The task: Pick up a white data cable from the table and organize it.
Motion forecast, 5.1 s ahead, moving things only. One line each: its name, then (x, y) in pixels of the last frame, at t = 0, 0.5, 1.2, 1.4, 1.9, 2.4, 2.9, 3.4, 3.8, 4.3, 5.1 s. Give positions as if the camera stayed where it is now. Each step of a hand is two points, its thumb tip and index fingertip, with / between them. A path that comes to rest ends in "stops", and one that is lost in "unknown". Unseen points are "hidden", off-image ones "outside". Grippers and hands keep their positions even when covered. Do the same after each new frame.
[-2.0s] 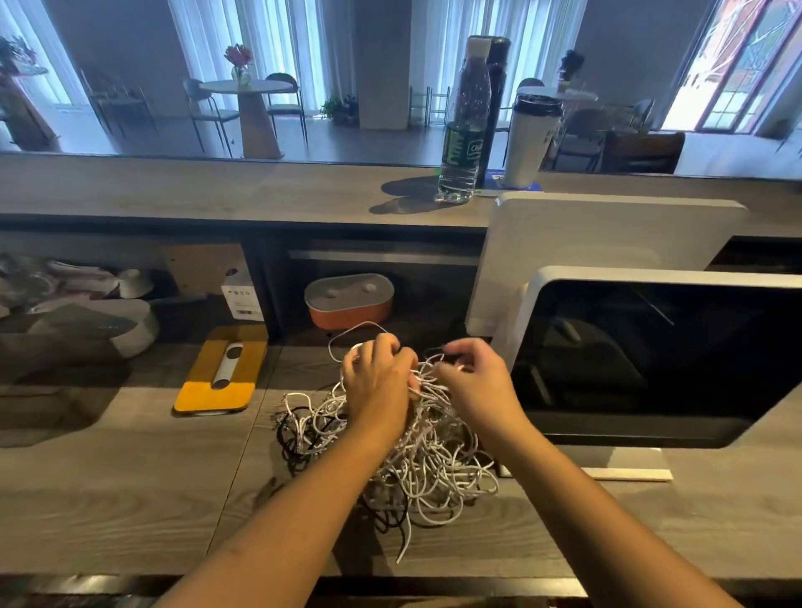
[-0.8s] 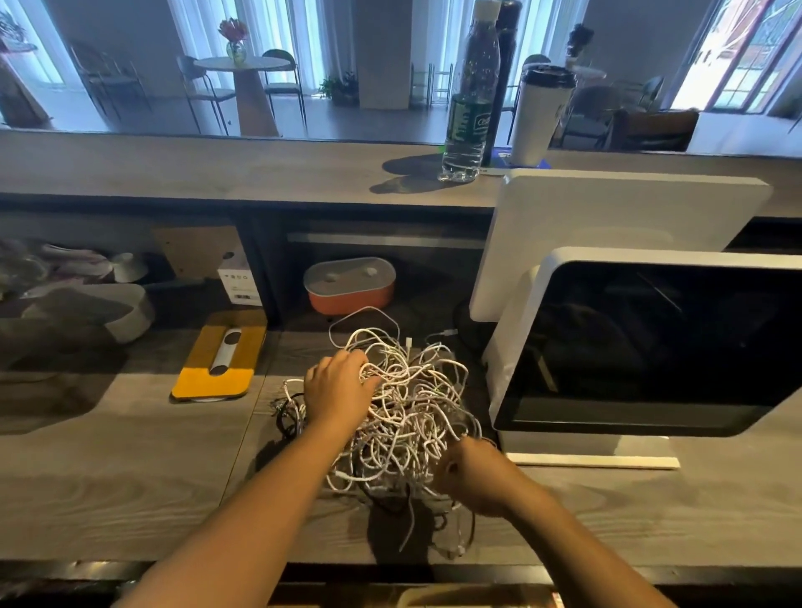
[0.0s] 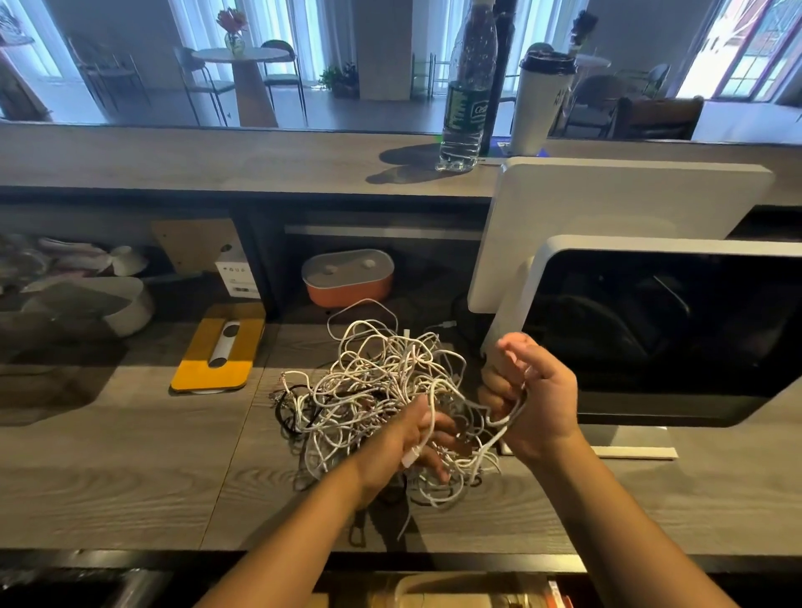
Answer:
white data cable: (482, 441) (437, 414) (418, 421) (437, 401) (453, 456) (459, 420) (414, 437) (475, 399) (436, 418) (409, 445) (425, 385)
left hand: (434, 389)/(462, 427) (407, 423)/(424, 418) (401, 401)/(423, 379) (415, 422)/(442, 413) (443, 385)/(452, 379) (446, 414)/(466, 413) (413, 358)/(430, 372) (430, 423)/(414, 425) (430, 422)/(463, 392) (426, 380)/(421, 395) (414, 401)/(430, 375)
right hand: (501, 344)/(503, 355) (446, 424)/(441, 423) (419, 437)/(421, 457) (445, 387)/(431, 408) (450, 452)/(455, 460) (482, 430)/(479, 426) (399, 485)/(400, 487) (502, 372)/(486, 393) (445, 431)/(438, 459) (383, 478)/(390, 481) (459, 364)/(454, 370)

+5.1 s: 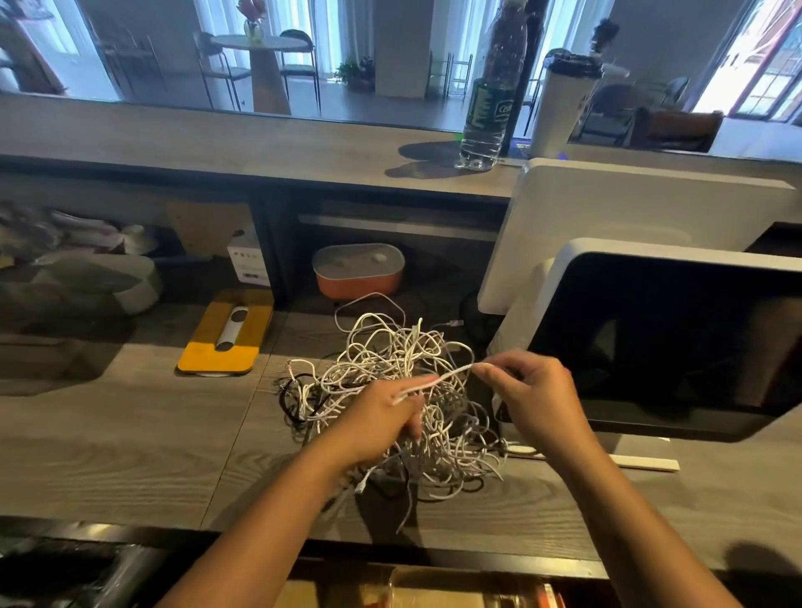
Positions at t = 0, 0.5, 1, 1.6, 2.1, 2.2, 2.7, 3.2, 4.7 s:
white data cable: (436, 380) (414, 403) (447, 415) (456, 388) (425, 417) (421, 417) (466, 393) (459, 365) (475, 407)
left hand: (423, 395)/(441, 371) (436, 355)/(434, 364) (448, 377)/(419, 383) (454, 398)/(477, 366) (436, 352)/(435, 351) (413, 347)/(411, 350) (447, 418)/(463, 407) (481, 349)/(491, 331) (484, 416)/(481, 426)
right hand: (472, 361)/(467, 367) (408, 443)/(397, 436) (446, 415)/(464, 438) (483, 372)/(477, 387) (414, 439)/(415, 453) (425, 435)/(430, 452) (496, 363)/(503, 374) (420, 431)/(415, 454) (469, 404)/(464, 416)

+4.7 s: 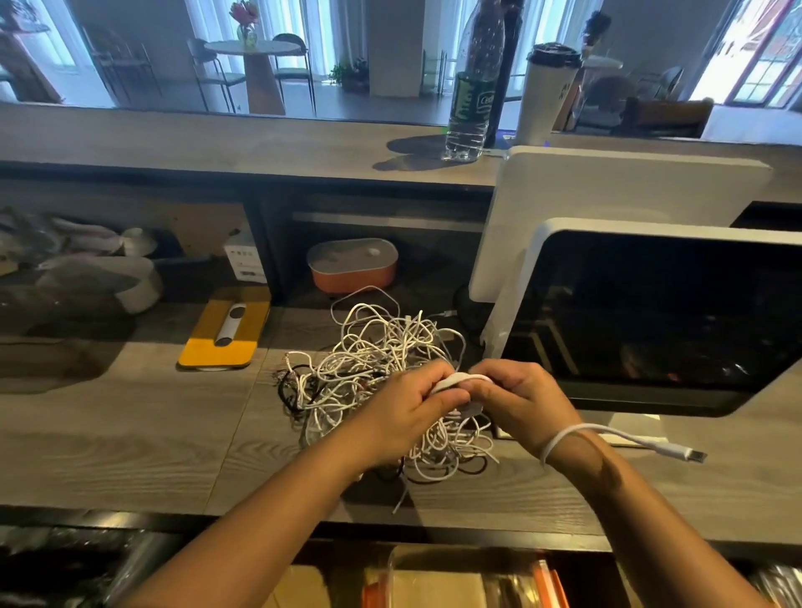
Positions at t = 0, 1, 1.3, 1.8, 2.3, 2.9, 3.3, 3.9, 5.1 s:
white data cable: (459, 381) (405, 396) (397, 387) (416, 387) (444, 400) (474, 445) (400, 422) (412, 431) (447, 435)
left hand: (468, 390)/(464, 398) (398, 387)/(408, 392) (391, 382)/(404, 379) (406, 392)/(424, 393) (426, 395)/(445, 403) (464, 427)/(468, 436) (373, 410)/(387, 400) (396, 412)/(407, 418) (433, 425)/(450, 398)
right hand: (453, 379)/(448, 389) (413, 420)/(420, 422) (410, 435)/(411, 435) (444, 443)/(418, 435) (414, 412)/(428, 454) (452, 372)/(446, 408) (396, 445)/(379, 445) (409, 446)/(389, 448) (437, 401)/(426, 418)

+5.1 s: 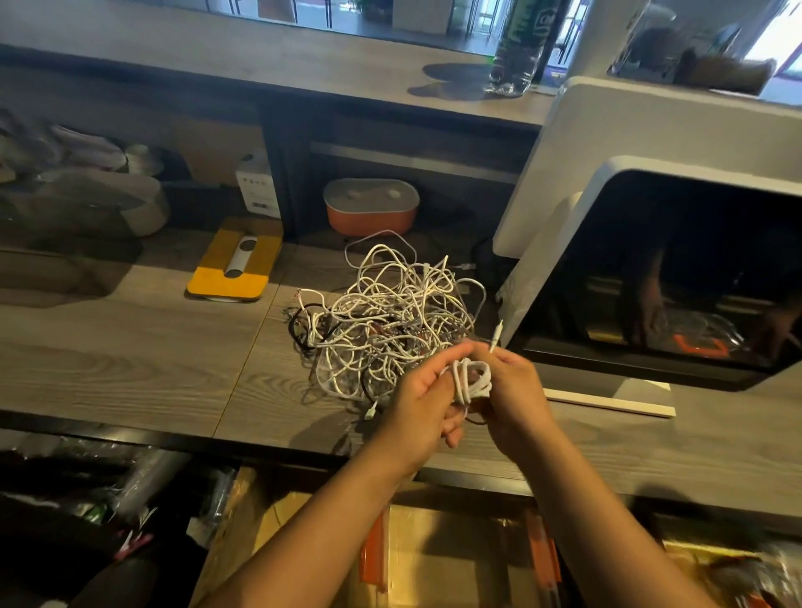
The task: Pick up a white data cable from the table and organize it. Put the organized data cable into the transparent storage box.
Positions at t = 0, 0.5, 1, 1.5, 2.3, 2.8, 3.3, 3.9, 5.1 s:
white data cable: (470, 380) (429, 364) (414, 358) (438, 358) (444, 377) (441, 368) (432, 357) (399, 424) (436, 541)
left hand: (457, 368)/(478, 343) (426, 375)/(438, 379) (427, 372)/(438, 369) (430, 365)/(453, 356) (441, 360)/(451, 344) (433, 367)/(444, 369) (422, 349)/(443, 345) (392, 427)/(392, 412) (425, 524)/(432, 523)
right hand: (461, 346)/(448, 363) (454, 365)/(470, 331) (439, 365)/(435, 310) (459, 366)/(449, 348) (457, 369)/(445, 347) (454, 361)/(447, 354) (443, 365)/(444, 320) (405, 445)/(401, 404) (456, 525)/(435, 525)

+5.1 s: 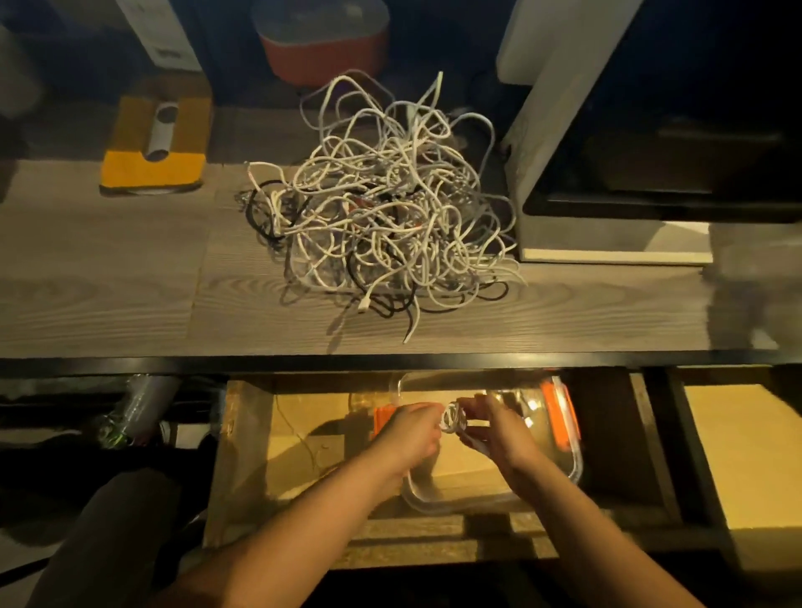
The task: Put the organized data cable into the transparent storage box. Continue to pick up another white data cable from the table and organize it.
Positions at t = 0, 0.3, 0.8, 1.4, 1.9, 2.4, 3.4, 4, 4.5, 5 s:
white data cable: (452, 419) (456, 424) (435, 409) stops
white data cable: hidden hidden (507, 274) (516, 247) (475, 212) (491, 216) (500, 266) (461, 271) (482, 258) (502, 219)
left hand: (443, 409)/(449, 406) (458, 396)/(469, 380) (452, 305)/(477, 288) (461, 225)/(457, 212) (386, 185)/(385, 172) (439, 150)/(472, 169) (490, 268)/(449, 282) (495, 59)/(522, 131) (439, 186)/(442, 200) (455, 263)/(466, 265)
right hand: (475, 405)/(452, 407) (481, 386)/(474, 377) (506, 281)/(503, 270) (555, 205)/(547, 231) (488, 255)/(479, 282) (501, 233)/(495, 246) (515, 246)/(521, 195) (410, 298)/(415, 309) (526, 280)/(511, 268) (560, 173)/(565, 204)

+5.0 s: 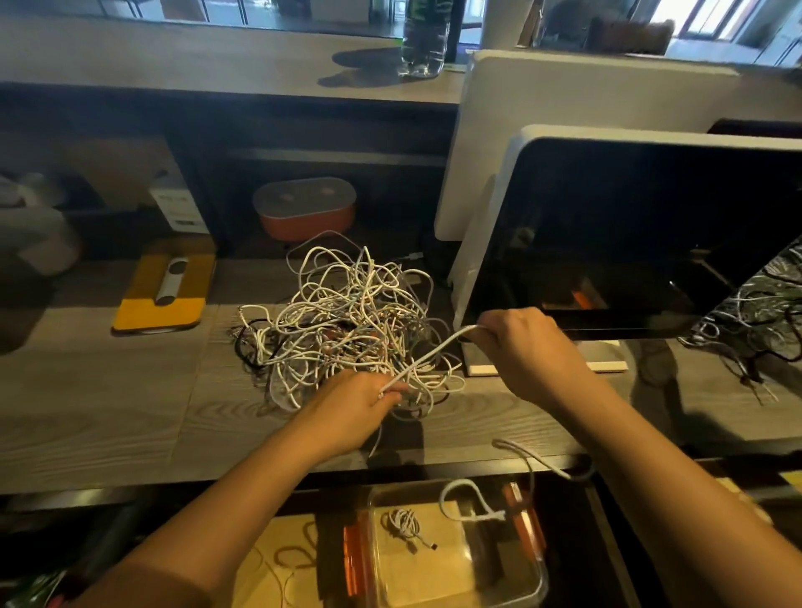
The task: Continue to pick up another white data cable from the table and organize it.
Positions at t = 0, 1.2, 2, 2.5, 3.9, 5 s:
white data cable: (432, 353) (450, 357) (404, 410) (439, 382) (442, 414) (412, 409)
left hand: (400, 389)/(411, 389) (388, 387)/(390, 381) (389, 313)/(381, 318) (420, 395)/(390, 425) (436, 387)/(395, 383) (419, 340)/(438, 340)
right hand: (467, 323)/(476, 342) (497, 296)/(491, 304) (402, 424)/(388, 429) (468, 344)/(454, 342) (451, 413)/(450, 419) (393, 412)/(399, 379)

